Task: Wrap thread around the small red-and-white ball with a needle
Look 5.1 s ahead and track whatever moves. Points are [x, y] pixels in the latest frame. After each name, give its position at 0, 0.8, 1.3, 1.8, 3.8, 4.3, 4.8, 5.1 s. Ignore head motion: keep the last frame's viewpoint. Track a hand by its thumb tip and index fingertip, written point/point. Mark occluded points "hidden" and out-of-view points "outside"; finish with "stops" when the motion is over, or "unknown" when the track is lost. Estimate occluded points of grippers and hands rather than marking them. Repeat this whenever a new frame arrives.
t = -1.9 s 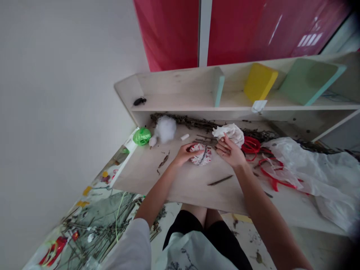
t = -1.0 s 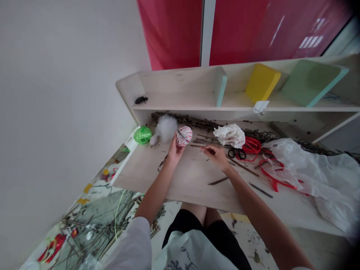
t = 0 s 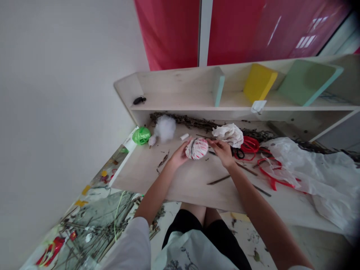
red-and-white yarn ball: [197, 149] [202, 158] [193, 142] [194, 148] [201, 153] [198, 151] stops
left hand: [191, 140]/[195, 139] [203, 151]/[203, 148] [187, 136]/[192, 136] [193, 141]/[191, 140] [196, 144]/[200, 143] [193, 140]/[198, 144] stops

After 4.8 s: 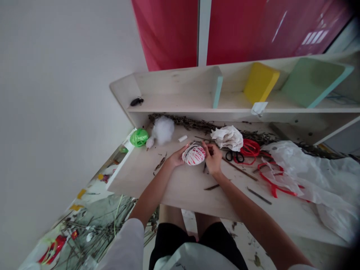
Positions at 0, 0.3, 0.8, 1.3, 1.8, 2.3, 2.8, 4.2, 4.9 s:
red-and-white yarn ball: [194, 154] [194, 155] [192, 158] [194, 156] [194, 152] [194, 145] [189, 146] [187, 141] [188, 141]
left hand: [190, 144]/[196, 146] [190, 145]/[196, 147] [189, 145]/[196, 148] [190, 146]/[197, 148] [188, 144]/[196, 144] [186, 140]/[195, 139] [180, 143]/[186, 140] [178, 139]/[182, 136] [180, 137]/[183, 136]
right hand: [205, 144]/[204, 148] [205, 144]/[204, 149] [205, 146]/[204, 150] [205, 144]/[204, 149] [202, 147]/[202, 151] [203, 150]/[202, 151] [198, 153]/[197, 154] [193, 157]/[192, 158] [191, 159]/[191, 160]

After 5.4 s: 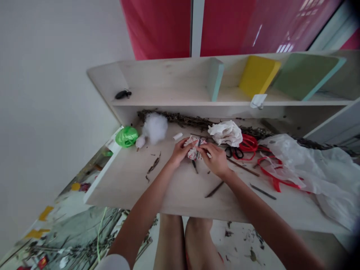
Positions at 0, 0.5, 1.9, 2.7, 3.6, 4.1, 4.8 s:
red-and-white yarn ball: [195, 149] [197, 147] [189, 141] [199, 155] [189, 142] [195, 147] [199, 156]
left hand: [197, 143]/[196, 141] [195, 142]/[195, 139] [184, 137]/[186, 136] [196, 152]/[199, 146] [187, 138]/[183, 135] [194, 144]/[192, 139] [194, 150]/[198, 147]
right hand: [198, 151]/[198, 152] [214, 139]/[208, 142] [191, 160]/[191, 163] [211, 141]/[208, 141] [191, 159]/[192, 162] [212, 140]/[211, 141] [205, 143]/[204, 145]

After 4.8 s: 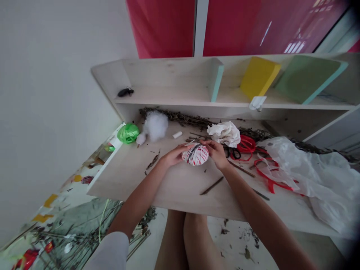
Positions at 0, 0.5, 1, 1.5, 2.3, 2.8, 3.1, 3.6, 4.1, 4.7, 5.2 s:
red-and-white yarn ball: [196, 154] [185, 136] [190, 142] [192, 144] [193, 146] [192, 145] [188, 138] [191, 144] [193, 149] [194, 147] [175, 133]
left hand: [191, 147]/[196, 145] [177, 132]/[180, 129] [193, 142]/[187, 132] [195, 144]/[190, 135] [192, 140]/[192, 137] [190, 139]/[191, 136] [182, 134]/[184, 131] [188, 138]/[188, 136] [197, 147]/[193, 138] [196, 143]/[192, 138] [170, 131]/[179, 132]
right hand: [202, 142]/[202, 144] [196, 150]/[195, 153] [199, 145]/[201, 149] [206, 141]/[204, 139] [213, 136]/[211, 137] [202, 142]/[201, 139] [199, 144]/[196, 148] [212, 140]/[209, 148] [209, 147]/[214, 155] [209, 148]/[210, 153] [197, 168]/[199, 170]

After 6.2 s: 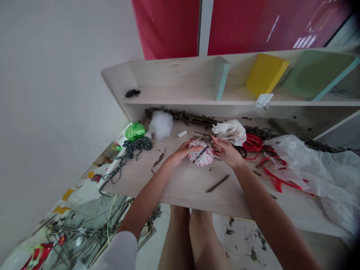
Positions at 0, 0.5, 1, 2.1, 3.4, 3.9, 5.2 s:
red-and-white yarn ball: [201, 154] [196, 139] [183, 135] [200, 146] [190, 138] [200, 149] [199, 148]
left hand: [204, 148]/[205, 144] [188, 133]/[195, 135] [176, 133]/[190, 133] [204, 149]/[198, 136] [192, 138]/[186, 132] [201, 147]/[200, 139] [203, 148]/[200, 138]
right hand: [213, 139]/[212, 141] [206, 141]/[206, 144] [202, 146]/[202, 150] [214, 139]/[211, 141] [194, 154]/[196, 158] [220, 135]/[216, 136] [216, 137]/[214, 138]

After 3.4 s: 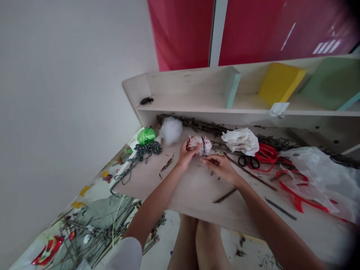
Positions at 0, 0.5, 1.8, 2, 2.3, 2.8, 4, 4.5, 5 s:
red-and-white yarn ball: [200, 146] [210, 158] [209, 156] [213, 162] [202, 146] [200, 144] [203, 148] [201, 144] [204, 150]
left hand: [202, 146]/[196, 139] [211, 156]/[210, 147] [213, 157]/[210, 146] [211, 156]/[214, 152] [194, 140]/[204, 143] [200, 144]/[197, 140] [196, 142]/[207, 146] [197, 142]/[198, 138] [209, 153]/[201, 141]
right hand: [204, 162]/[205, 166] [231, 144]/[227, 145] [227, 146]/[224, 147] [228, 145]/[226, 148] [217, 150]/[219, 156] [208, 157]/[210, 162] [214, 153]/[217, 156] [210, 156]/[213, 160] [218, 152]/[217, 155]

